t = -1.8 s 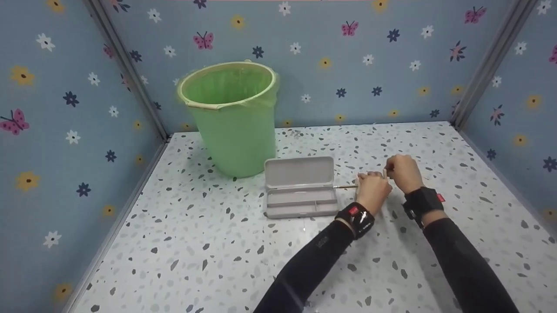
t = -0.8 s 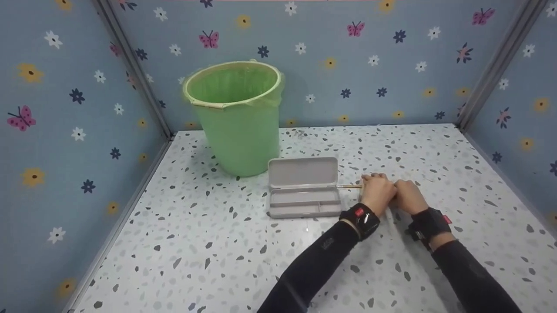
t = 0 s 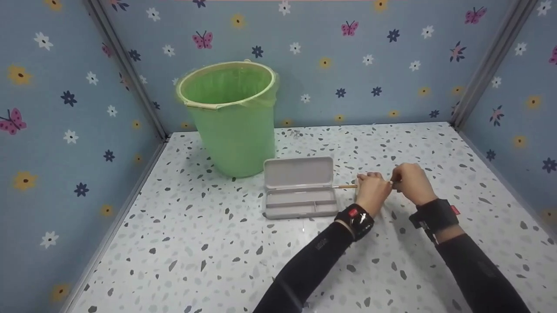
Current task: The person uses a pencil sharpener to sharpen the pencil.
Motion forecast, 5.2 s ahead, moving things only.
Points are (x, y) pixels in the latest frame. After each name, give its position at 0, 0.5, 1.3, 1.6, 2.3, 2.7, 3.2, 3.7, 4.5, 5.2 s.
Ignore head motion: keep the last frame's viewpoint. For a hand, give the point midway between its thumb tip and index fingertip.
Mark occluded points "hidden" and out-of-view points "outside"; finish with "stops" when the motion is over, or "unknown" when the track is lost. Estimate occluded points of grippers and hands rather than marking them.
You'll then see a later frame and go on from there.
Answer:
right hand: (386, 180) (382, 169) (379, 184) (381, 194) (387, 188) (385, 172) (380, 168) (379, 176) (382, 197) (386, 188)

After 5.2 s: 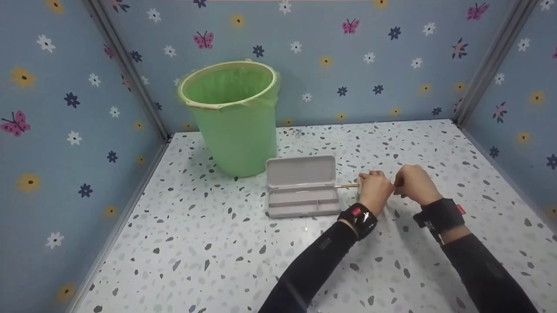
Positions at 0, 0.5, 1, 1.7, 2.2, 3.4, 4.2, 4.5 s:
right hand: (389, 186) (386, 167) (381, 173) (385, 195) (389, 192) (378, 175) (384, 192) (389, 193)

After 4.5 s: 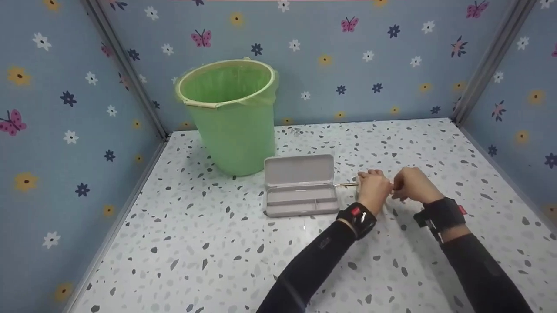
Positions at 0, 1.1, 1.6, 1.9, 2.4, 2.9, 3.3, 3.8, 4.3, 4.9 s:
right hand: (387, 192) (381, 169) (382, 188) (385, 194) (387, 189) (385, 171) (380, 167) (381, 188) (387, 193) (384, 167)

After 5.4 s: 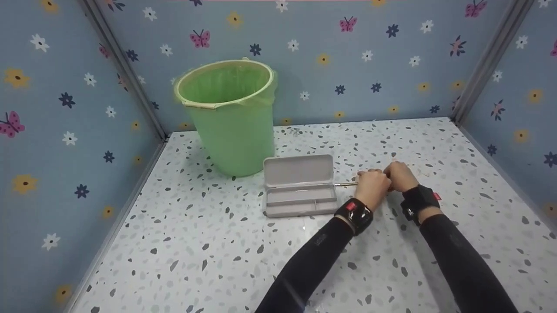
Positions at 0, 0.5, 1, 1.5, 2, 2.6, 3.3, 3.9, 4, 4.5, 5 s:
wooden pencil: (347, 184) (347, 184) (349, 183) (350, 182) (338, 180) (321, 178) (305, 176) (304, 179) (303, 182) (295, 193) (287, 198)
left hand: (375, 177) (374, 178) (367, 181) (343, 179) (347, 180) (311, 176) (294, 175) (292, 179) (291, 181) (285, 188) (277, 193)
right hand: (379, 179) (380, 190) (380, 190) (375, 179) (360, 178) (362, 179) (360, 179) (358, 179) (355, 178) (332, 193) (326, 197)

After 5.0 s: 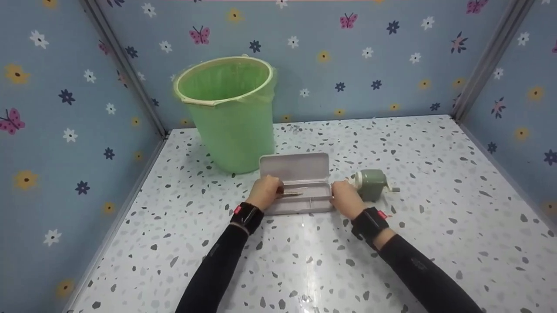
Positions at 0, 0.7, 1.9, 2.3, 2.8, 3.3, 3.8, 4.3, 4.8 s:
wooden pencil: (285, 195) (279, 196) (271, 193) stops
green hand-crank pencil sharpener: (371, 184) (371, 184) (366, 184) (359, 183) (356, 187) (346, 192) (339, 201) (345, 185) (342, 176)
left hand: (276, 190) (269, 191) (341, 183) (348, 185) (347, 188) (330, 194) (322, 200) (331, 177) (338, 177)
right hand: (325, 194) (324, 186) (361, 176) (354, 176) (349, 171) (347, 182) (334, 195) (346, 180) (341, 176)

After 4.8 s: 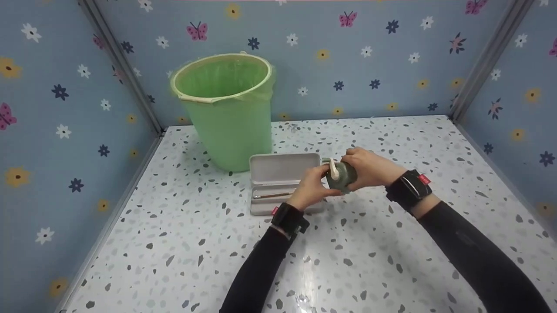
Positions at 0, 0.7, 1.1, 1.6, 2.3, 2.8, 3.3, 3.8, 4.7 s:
green hand-crank pencil sharpener: (340, 176) (327, 163) (322, 163) (304, 157) (303, 159) (306, 162) stops
clear plastic shavings drawer: hidden hidden hidden (341, 163) (313, 107) (263, 69) (247, 69) (237, 73) (285, 55)
left hand: (336, 177) (318, 165) (312, 163) (295, 159) (293, 161) (296, 164) stops
right hand: (340, 175) (327, 161) (322, 166) (339, 161) (313, 104) (263, 65) (241, 60) (230, 71) (285, 55)

